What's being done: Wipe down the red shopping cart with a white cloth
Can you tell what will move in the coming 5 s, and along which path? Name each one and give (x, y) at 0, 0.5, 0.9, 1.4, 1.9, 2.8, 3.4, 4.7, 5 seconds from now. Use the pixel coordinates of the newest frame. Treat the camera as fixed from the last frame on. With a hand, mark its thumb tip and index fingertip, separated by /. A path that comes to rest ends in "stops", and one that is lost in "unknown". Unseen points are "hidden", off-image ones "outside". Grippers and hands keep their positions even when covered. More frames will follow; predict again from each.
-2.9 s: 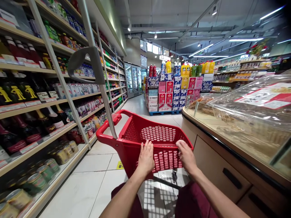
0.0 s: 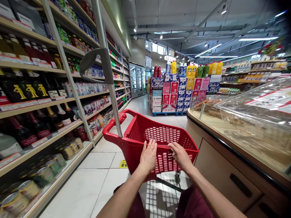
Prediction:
white cloth: (172, 150) (184, 150) (177, 153) (168, 155) (152, 153) (140, 146) (145, 147) (147, 146) (158, 151)
left hand: (154, 157)/(156, 143) (151, 156)/(153, 144) (160, 151)/(164, 141) (165, 153)/(165, 150) (150, 151)/(151, 146) (139, 145)/(142, 140) (143, 145)/(145, 140) (145, 146)/(148, 141) (151, 149)/(153, 141)
right hand: (179, 152)/(171, 145) (184, 153)/(176, 145) (161, 147)/(163, 134) (171, 154)/(167, 148) (172, 155)/(167, 149) (175, 155)/(170, 149) (176, 154)/(171, 148) (178, 153)/(174, 147) (158, 152)/(154, 142)

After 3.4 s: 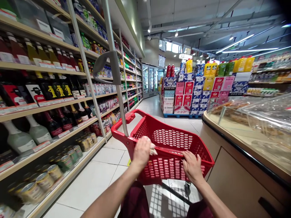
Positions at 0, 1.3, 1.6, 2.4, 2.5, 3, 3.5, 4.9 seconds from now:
white cloth: (151, 148) (153, 148) (165, 154) (204, 156) (204, 155) (198, 154) (206, 156) (175, 173)
left hand: (149, 146)/(151, 141) (151, 148)/(155, 143) (158, 152)/(160, 144) (155, 152)/(158, 145) (155, 152)/(159, 145) (157, 154)/(160, 146) (159, 155)/(161, 146) (152, 154)/(156, 143)
right hand: (185, 161)/(180, 153) (188, 160)/(184, 152) (165, 156)/(162, 145) (203, 161)/(199, 152) (212, 159)/(211, 151) (202, 163)/(198, 153) (206, 162)/(198, 152) (179, 176)/(171, 169)

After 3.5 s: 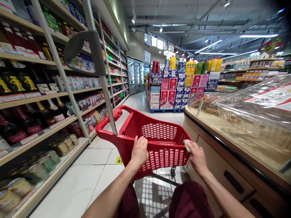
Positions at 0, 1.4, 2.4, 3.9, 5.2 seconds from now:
white cloth: (187, 145) (162, 165) outside (100, 88) (175, 139)
red shopping cart: (147, 140) (150, 143) (154, 151) (143, 148) (145, 140)
left hand: (146, 150)/(148, 141) (139, 150)/(144, 139) (127, 151)/(132, 143) (107, 143)/(114, 134) (137, 150)/(141, 138)
right hand: (187, 150)/(181, 143) (165, 167)/(158, 162) outside (112, 104)/(99, 102) (171, 143)/(168, 138)

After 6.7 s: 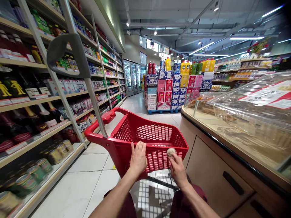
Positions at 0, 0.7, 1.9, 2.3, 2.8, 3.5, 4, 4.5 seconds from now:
white cloth: (171, 153) (156, 146) (188, 141) (185, 144) (182, 135) (187, 147) (190, 148) (180, 146)
right hand: (174, 164)/(167, 156) (161, 163)/(155, 154) (182, 146)/(177, 140) (184, 152)/(177, 142) (188, 139)/(186, 134) (194, 155)/(188, 146) (189, 155)/(183, 146) (184, 156)/(178, 145)

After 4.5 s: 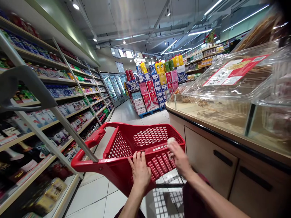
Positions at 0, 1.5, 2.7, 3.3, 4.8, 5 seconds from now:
white cloth: (171, 143) (152, 154) (123, 190) (74, 163) hidden (158, 145)
red shopping cart: (137, 154) (137, 156) (139, 161) (138, 162) (137, 157) (137, 157)
left hand: (145, 166)/(144, 153) (130, 171)/(131, 154) (88, 182)/(90, 163) (85, 185)/(88, 164) (126, 171)/(129, 156) (126, 171)/(128, 156)
right hand: (178, 152)/(170, 143) (161, 167)/(152, 162) (128, 185)/(119, 186) (80, 174)/(71, 173) (140, 159)/(133, 155) (160, 149)/(155, 145)

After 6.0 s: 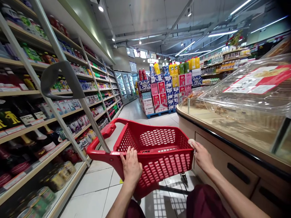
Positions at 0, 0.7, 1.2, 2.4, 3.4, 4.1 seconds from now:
white cloth: (191, 143) (171, 144) (187, 143) (182, 143) (147, 146) (138, 146)
left hand: (136, 163)/(137, 150) (146, 165)/(145, 152) (148, 165)/(148, 152) (153, 168)/(151, 152) (138, 167)/(140, 151) (120, 159)/(118, 150)
right hand: (192, 152)/(184, 145) (178, 152)/(169, 146) (185, 149)/(177, 144) (182, 153)/(174, 144) (156, 156)/(147, 149) (142, 153)/(132, 146)

